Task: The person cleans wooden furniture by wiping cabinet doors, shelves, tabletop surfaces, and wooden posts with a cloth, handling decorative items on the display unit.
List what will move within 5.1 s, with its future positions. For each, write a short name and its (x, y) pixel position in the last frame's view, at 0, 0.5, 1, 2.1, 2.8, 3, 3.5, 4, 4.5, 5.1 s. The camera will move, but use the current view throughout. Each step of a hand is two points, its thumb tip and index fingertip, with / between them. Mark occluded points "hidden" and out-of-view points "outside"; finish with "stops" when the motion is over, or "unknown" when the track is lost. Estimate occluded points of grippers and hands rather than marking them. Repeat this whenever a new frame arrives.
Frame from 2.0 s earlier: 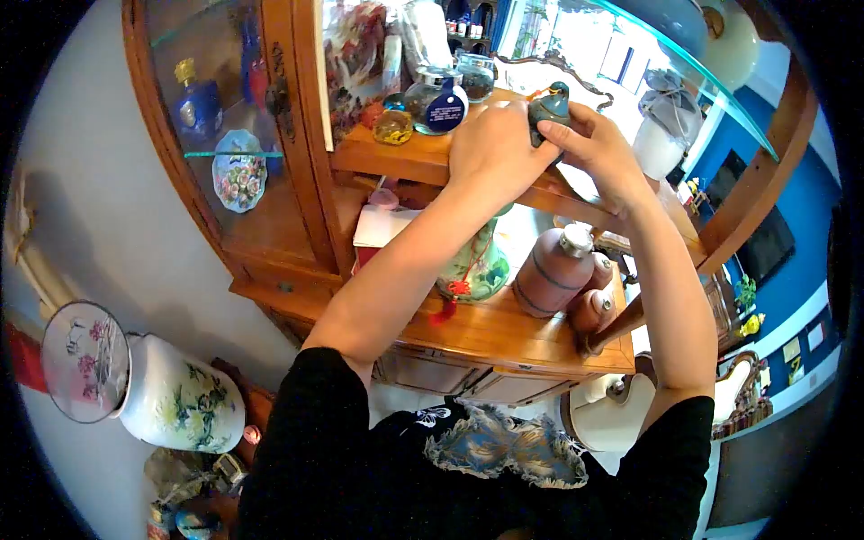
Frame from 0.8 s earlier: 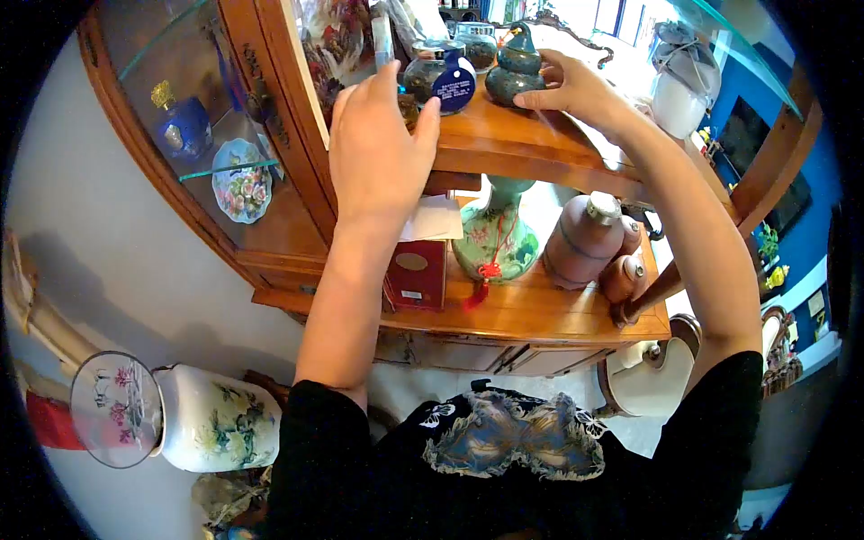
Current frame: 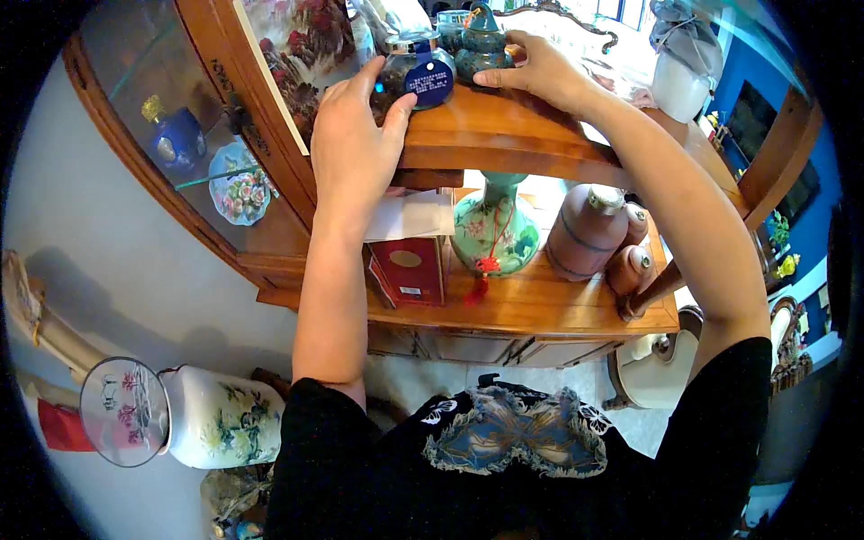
pink cleaning cloth: (621, 86) (621, 86) (621, 86) (589, 109) (583, 97) (558, 132) (663, 166) (674, 163) (726, 206) (772, 184)
left hand: (409, 99)/(378, 63) (419, 99)/(387, 64) (428, 97)/(382, 58) (344, 283)/(346, 273) (366, 324)/(370, 316) (372, 322)/(377, 314) (485, 317)/(497, 312) (557, 314)/(574, 308) (590, 326)/(609, 318) (608, 368)/(627, 357)
right hand: (475, 83)/(496, 41) (486, 90)/(493, 47) (547, 75)/(553, 20) (597, 126)/(571, 87) (577, 108)/(559, 76) (569, 159)/(557, 112) (672, 193)/(673, 158) (666, 188)/(667, 144) (718, 225)/(728, 201) (781, 200)/(795, 178)

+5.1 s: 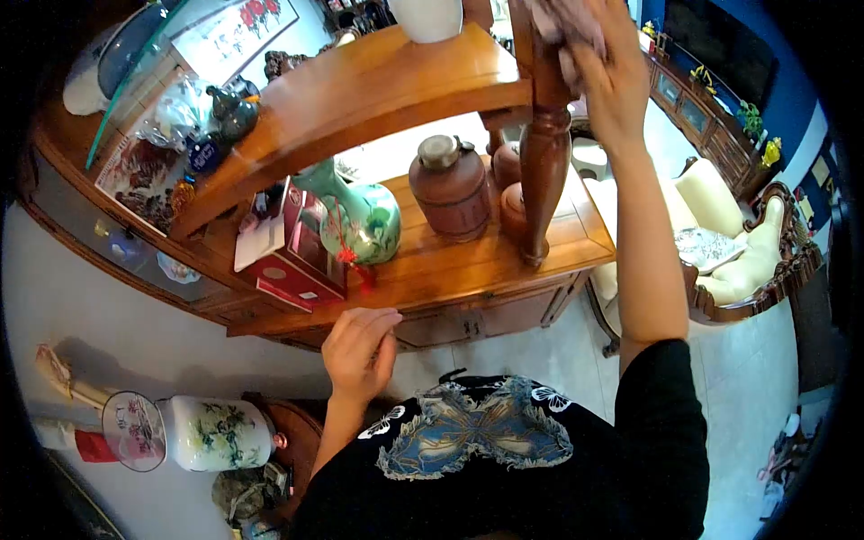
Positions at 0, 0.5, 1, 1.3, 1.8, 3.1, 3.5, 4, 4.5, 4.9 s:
pink cleaning cloth: (560, 27) (574, 286) (711, 418) (748, 447) (786, 407) (811, 224) (786, 167) (723, 91) (676, 61) (641, 46)
left hand: (387, 331)/(396, 318) (487, 324)/(501, 320) (661, 368)/(671, 367) (742, 389)/(749, 389) (795, 351)/(799, 352) (794, 179)/(791, 165) (774, 181)/(767, 173) (750, 164)/(744, 165) (707, 109)/(702, 110) (700, 102)/(697, 103)
right hand: (581, 37)/outside (582, 302)/(580, 265) (723, 425)/(722, 406) (759, 454)/(763, 433) (795, 419)/(792, 401) (814, 223)/(810, 222) (787, 163)/(783, 163) (722, 85)/(719, 86) (674, 53)/(671, 56) (635, 37)/(635, 41)

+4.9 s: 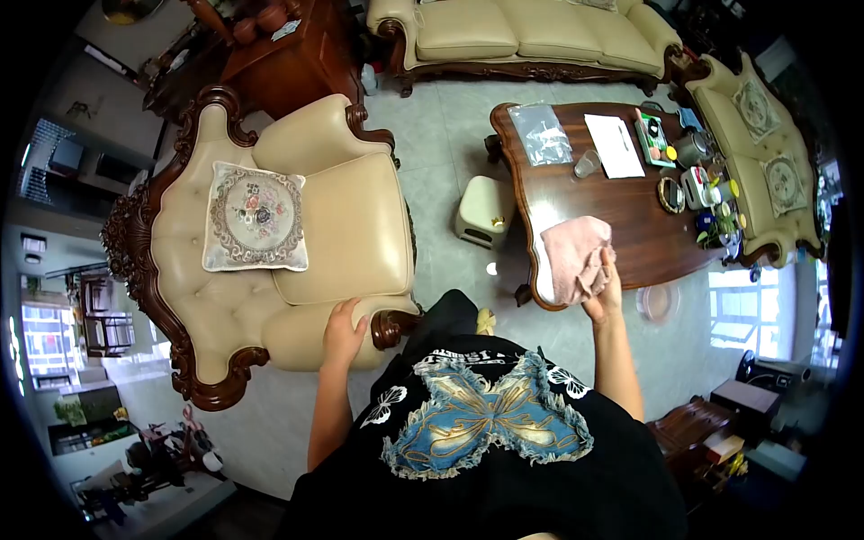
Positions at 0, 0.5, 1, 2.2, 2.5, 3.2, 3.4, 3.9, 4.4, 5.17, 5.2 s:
pink cleaning cloth: (575, 258) (536, 169) (499, 101) outside outside outside outside outside stops
left hand: (365, 320)/(359, 301) (348, 223)/(343, 209) (332, 139)/(329, 128) (321, 44)/(318, 43) (302, 30)/(298, 27) (284, 32)/(271, 41) (286, 33)/(273, 40) (293, 32)/(276, 37) stops
right hand: (605, 252)/(589, 245) (558, 157)/(542, 153) (519, 88)/(506, 91) outside outside outside outside (313, 5)/outside outside (308, 6)/outside (308, 6)/outside

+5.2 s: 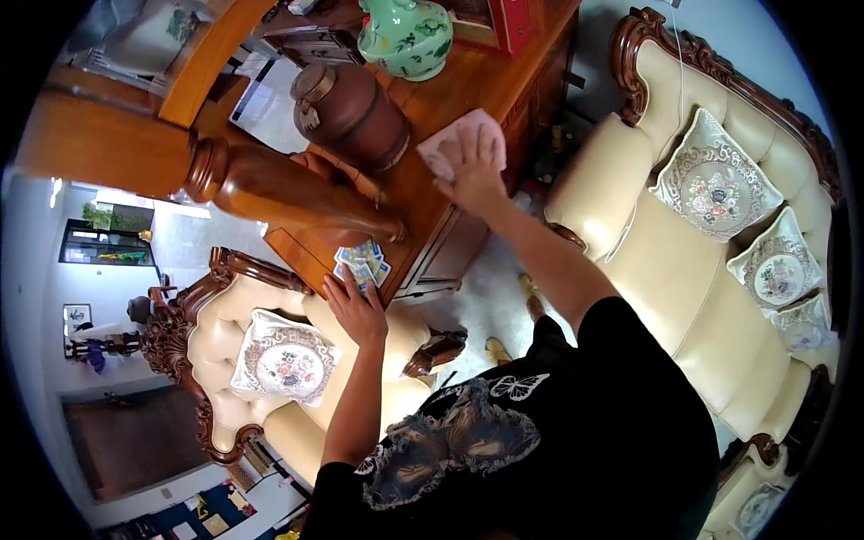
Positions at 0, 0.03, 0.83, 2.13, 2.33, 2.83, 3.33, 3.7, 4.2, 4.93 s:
pink cleaning cloth: (463, 146) (457, 154) (490, 86) (524, 76) (537, 55) (510, 93) (430, 220) (409, 252) (405, 260) (397, 280)
bunch of small blue and white packets: (362, 265) (362, 265) (362, 265) (362, 265) (362, 265) (362, 265) (362, 265) (352, 266) (341, 260) (341, 260)
left hand: (369, 283)/(344, 267) (369, 283)/(344, 267) (368, 283)/(344, 265) (370, 282)/(345, 265) (369, 281)/(345, 265) (369, 283)/(344, 266) (368, 287)/(342, 270) (379, 290)/(372, 266) (360, 285)/(363, 267) (358, 281)/(358, 260)
right hand: (437, 179)/(444, 143) (434, 185)/(441, 149) (459, 98)/(465, 68) (515, 76)/(518, 62) (536, 45)/(548, 49) (503, 105)/(499, 82) (424, 244)/(418, 214) (408, 282)/(398, 251) (407, 291)/(392, 262) (398, 319)/(376, 296)

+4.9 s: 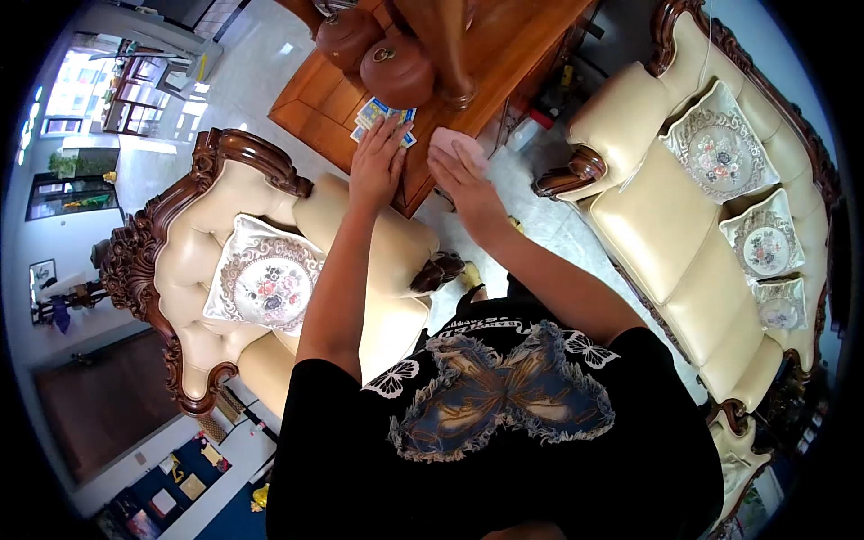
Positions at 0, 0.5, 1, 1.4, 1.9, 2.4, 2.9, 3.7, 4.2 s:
pink cleaning cloth: (456, 150) (466, 148) (551, 35) (564, 13) (507, 59) (547, 32) outside (450, 162) (467, 183)
right hand: (450, 198)/(428, 166) (467, 185)/(447, 162) (549, 59)/(535, 50) (537, 12)/outside (483, 87)/(470, 66) (522, 43)/(518, 24) outside (441, 164)/(470, 143) (484, 166)/(476, 158)

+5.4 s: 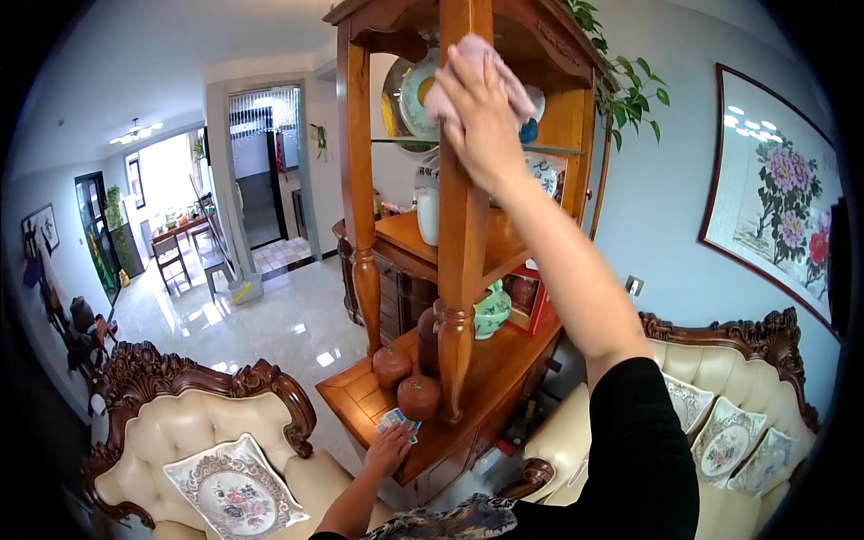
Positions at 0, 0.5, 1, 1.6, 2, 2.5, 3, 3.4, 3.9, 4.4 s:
pink cleaning cloth: (479, 84) (473, 131) (477, 47) (476, 206) (463, 346) (474, 347) (454, 388) (454, 416) (453, 424) (457, 425)
left hand: (410, 446)/(414, 431) (411, 448)/(414, 430) (410, 447)/(413, 428) (408, 446)/(411, 429) (409, 445)/(411, 430) (407, 443)/(410, 430) (406, 443)/(409, 430) (407, 442)/(409, 428) (421, 425)/(395, 392) (435, 411)/(399, 381)
right hand: (450, 121)/(441, 77) (452, 166)/(442, 124) (449, 5)/(439, 7) (453, 240)/(441, 205) (442, 375)/(433, 347) (473, 353)/(464, 338) (445, 396)/(468, 366) (442, 414)/(462, 391) (442, 422)/(458, 396) (456, 427)/(459, 396)

